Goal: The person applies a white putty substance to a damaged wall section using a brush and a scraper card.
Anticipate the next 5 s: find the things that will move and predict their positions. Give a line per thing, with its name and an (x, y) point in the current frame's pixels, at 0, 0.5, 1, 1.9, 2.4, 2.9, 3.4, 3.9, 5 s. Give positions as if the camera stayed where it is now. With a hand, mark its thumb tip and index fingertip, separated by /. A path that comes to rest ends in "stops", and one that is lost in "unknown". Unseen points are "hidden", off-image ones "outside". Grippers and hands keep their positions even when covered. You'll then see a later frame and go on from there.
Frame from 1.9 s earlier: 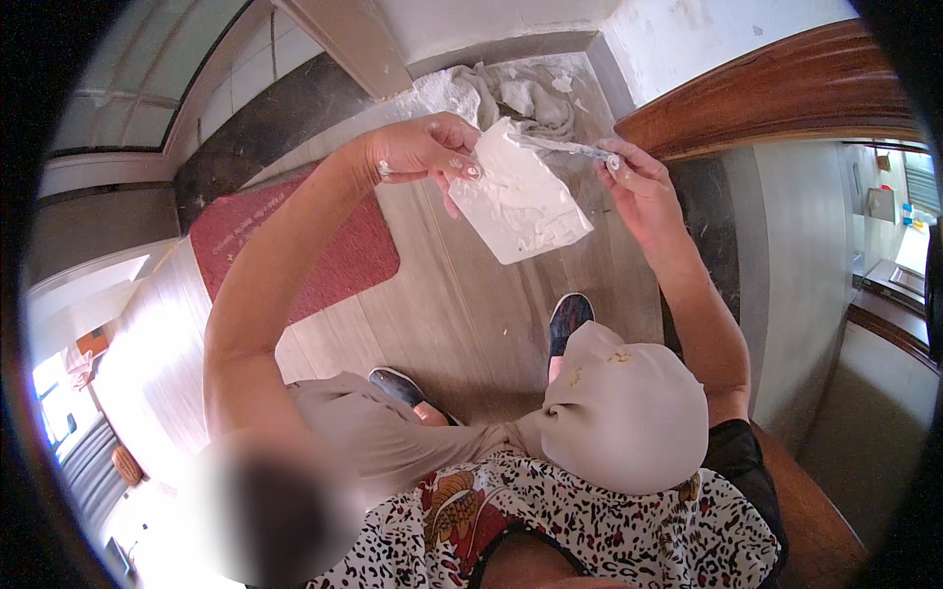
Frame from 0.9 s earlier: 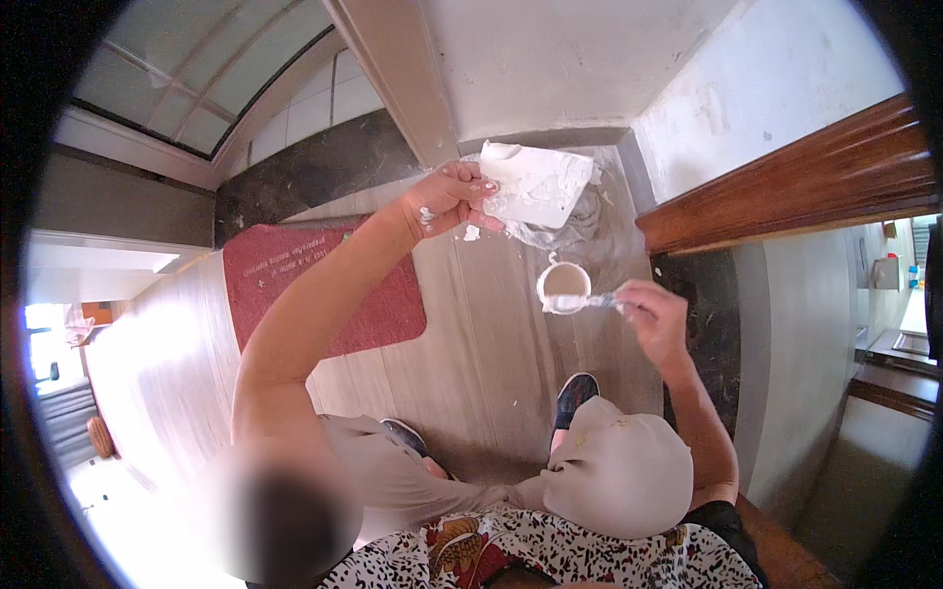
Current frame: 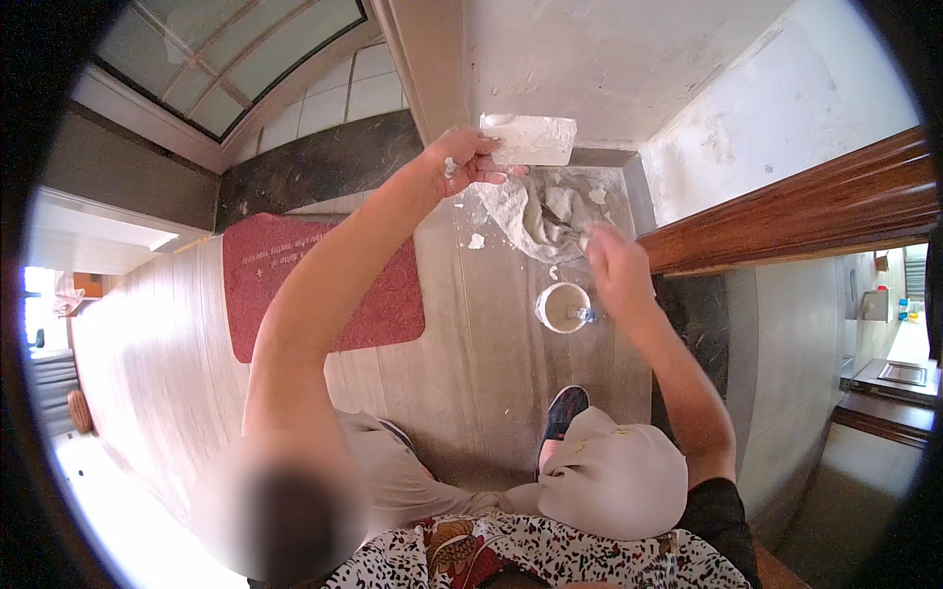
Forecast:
white scraper card: (529, 140) (527, 123) (528, 101) (522, 54) (524, 24) (541, 116) (531, 103) (519, 47) (552, 96)
left hand: (499, 135)/(509, 141) (503, 114)/(515, 119) (493, 94)/(508, 97) (470, 45)/(486, 46) (478, 23)/(499, 25) (517, 105)/(535, 111) (498, 91)/(514, 95) (475, 37)/(492, 42) (519, 86)/(533, 89)
right hand: (592, 241)/(592, 231) (565, 118)/(562, 122) (559, 93)/(556, 97) (543, 55)/(546, 55) (546, 31)/(547, 23) (578, 108)/(579, 114) (557, 98)/(556, 97) (547, 50)/(545, 43) (573, 91)/(575, 93)

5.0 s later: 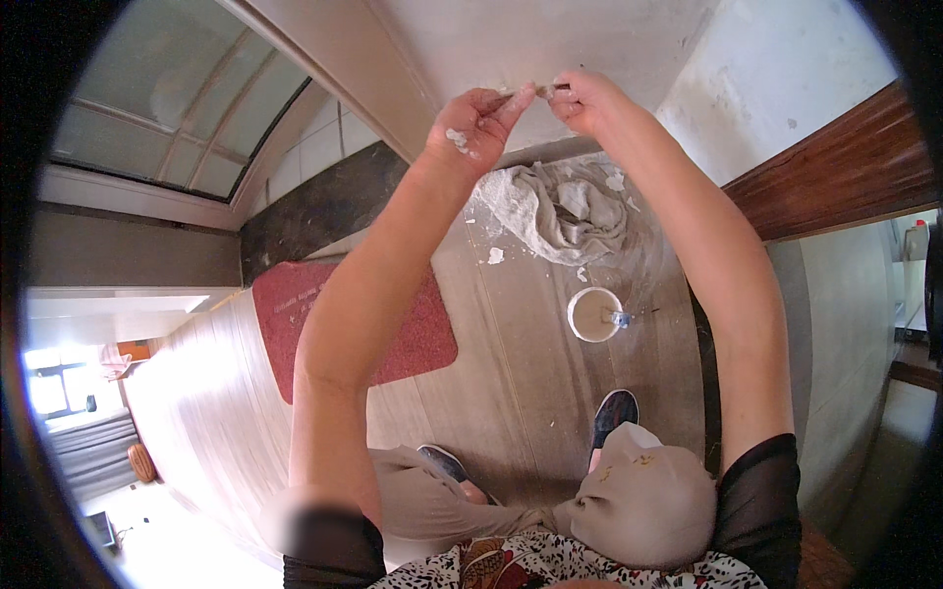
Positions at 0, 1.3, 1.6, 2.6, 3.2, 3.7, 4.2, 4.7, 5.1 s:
white scraper card: (530, 88) (587, 219) (559, 224) (548, 277) (563, 293) (535, 286) (566, 314) (547, 246) (527, 193)
blue-handled brush: (614, 318) (614, 318) (614, 318) (611, 303) (607, 312) (638, 312) (624, 279) (651, 303) (615, 315)
left hand: (490, 88)/(506, 88) (551, 233)/(562, 238) (525, 234)/(532, 237) (514, 279)/(525, 281) (535, 292)/(554, 294) (507, 272)/(518, 271) (537, 283)/(557, 287) (507, 231)/(529, 227) (491, 193)/(504, 192)
right hand: (554, 77)/(557, 78) (634, 238)/(621, 248) (621, 345)/(630, 314) (617, 326)/(614, 316) (606, 308)/(605, 307) (672, 317)/(662, 310) (656, 296)/(651, 279) (685, 323)/(683, 311) (624, 326)/(618, 312)

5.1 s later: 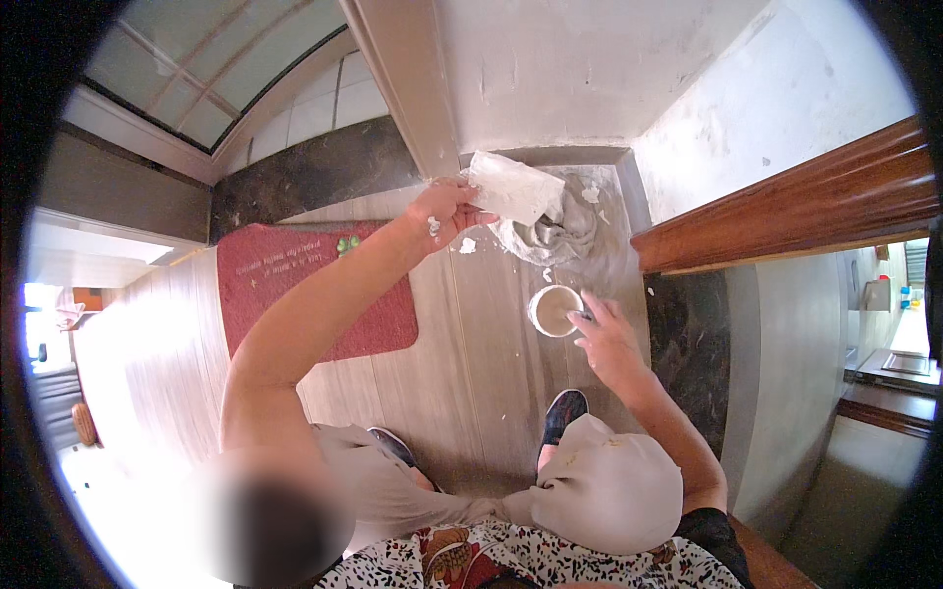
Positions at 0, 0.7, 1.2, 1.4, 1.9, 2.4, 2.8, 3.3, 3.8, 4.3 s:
white scraper card: (514, 188) (514, 134) (516, 120) (516, 111) (510, 65) (518, 35) (520, 129) (508, 79) (527, 34) (503, 135)
left hand: (481, 182)/(492, 184) (488, 135)/(504, 137) (487, 123)/(502, 128) (487, 111)/(501, 115) (471, 55)/(492, 59) (468, 33)/(496, 38) (487, 131)/(503, 133) (468, 75)/(483, 76) (466, 26)/(493, 29) (470, 131)/(486, 133)
right hand: (587, 325)/(583, 311) (552, 132)/(547, 138) (552, 120)/(552, 125) (554, 104)/(553, 108) (550, 60)/(548, 59) (570, 38)/(567, 43) (557, 123)/(555, 128) (543, 72)/(543, 73) (573, 31)/(571, 29) (541, 129)/(542, 133)

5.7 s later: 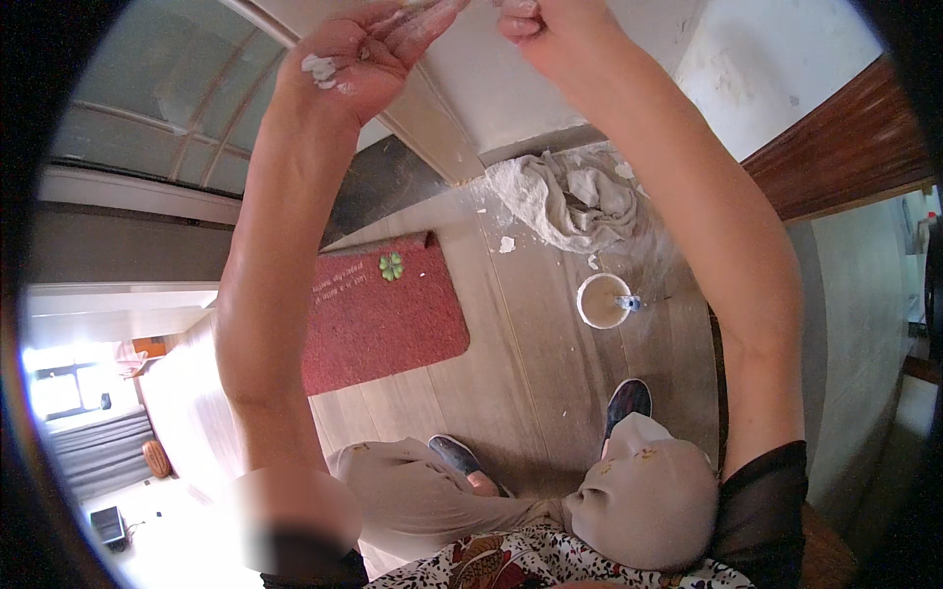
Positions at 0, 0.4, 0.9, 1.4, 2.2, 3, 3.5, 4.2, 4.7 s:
white scraper card: hidden (516, 107) (518, 99) (505, 27) (500, 44) (483, 67) outside (517, 72) (532, 2)
left hand: (388, 3)/(421, 1) (475, 119)/(493, 119) (478, 101)/(494, 100) (451, 32)/(471, 28) (444, 60)/(474, 60) (436, 71)/(450, 68) outside (476, 93)/(490, 96) outside
right hand: outside (562, 93)/(559, 100) (544, 81)/(547, 83) (546, 17)/(549, 14) (567, 36)/(555, 44) (522, 50)/(522, 49) outside (572, 58)/(567, 72) outside

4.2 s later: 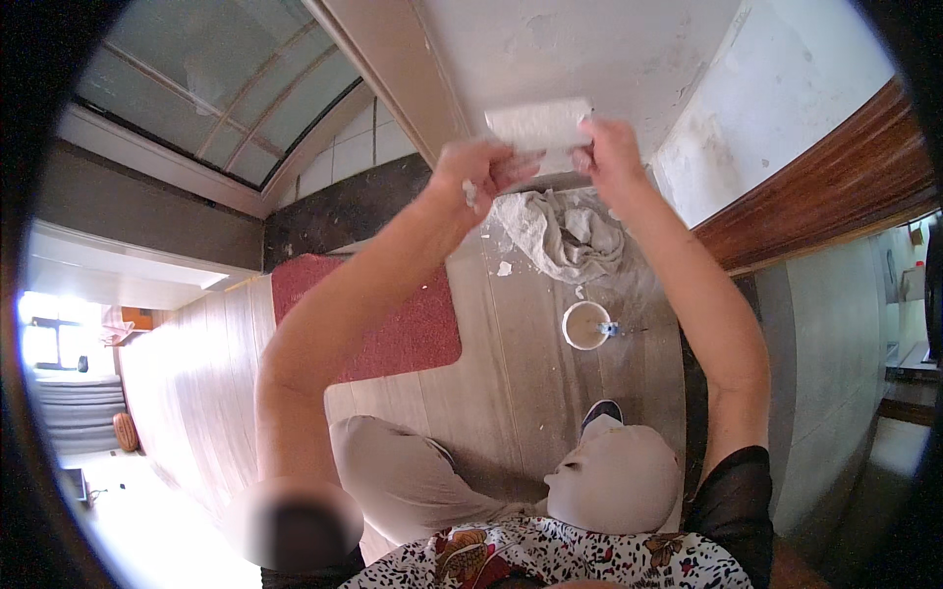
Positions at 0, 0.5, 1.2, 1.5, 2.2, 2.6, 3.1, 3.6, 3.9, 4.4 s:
white scraper card: (539, 125) (561, 68) outside (535, 94) outside (560, 234) (552, 297) (570, 302) (562, 302) (558, 294)
blue-handled brush: (606, 327) (606, 327) (606, 327) (606, 327) (606, 327) (606, 327) (600, 323) (585, 333) (576, 339) (602, 325)
left hand: (504, 138)/(515, 142) (516, 58)/(538, 61) outside (487, 78)/(505, 88) outside/(599, 3) (534, 246)/(546, 249) (529, 308)/(539, 312) (549, 314)/(564, 315) (537, 315)/(552, 315) (539, 305)/(554, 310)
right hand: (585, 119)/(580, 130) (596, 53)/(603, 55) outside (566, 87)/(566, 88) (680, 40)/(677, 55) (613, 309)/(615, 301) (609, 337)/(609, 327) (586, 331)/(582, 322) (591, 338)/(597, 337) (622, 324)/(622, 322)

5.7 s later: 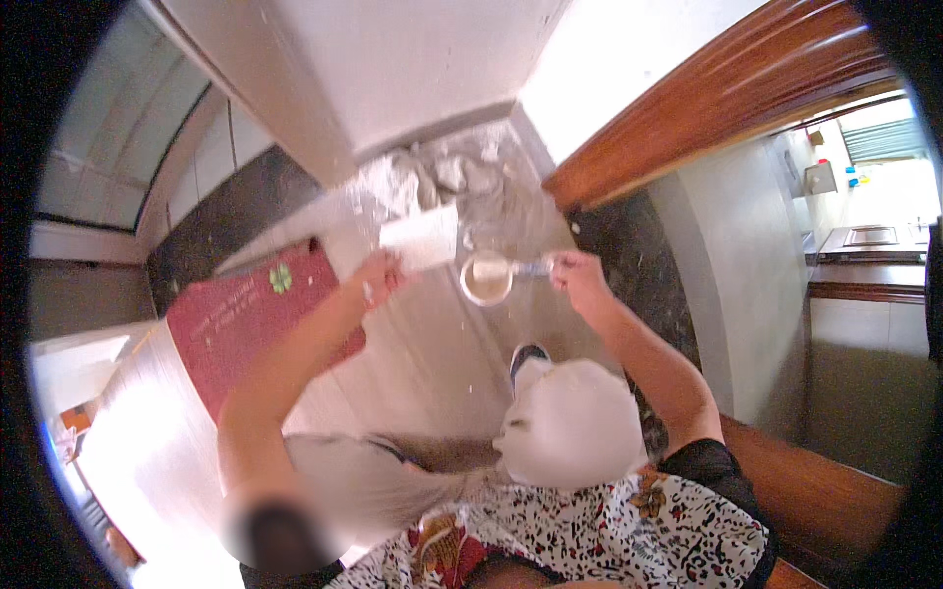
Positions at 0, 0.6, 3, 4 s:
white scraper card: (420, 240) (476, 273) (438, 223) (464, 267)
blue-handled brush: (522, 268) (536, 250) (534, 276) (533, 255)
left hand: (397, 250)/(403, 248) (447, 251)/(456, 243) (402, 240)/(408, 229) (430, 250)/(443, 241)
right hand: (553, 265)/(546, 258) (578, 250)/(569, 240) (566, 280)/(560, 276) (580, 266)/(574, 254)

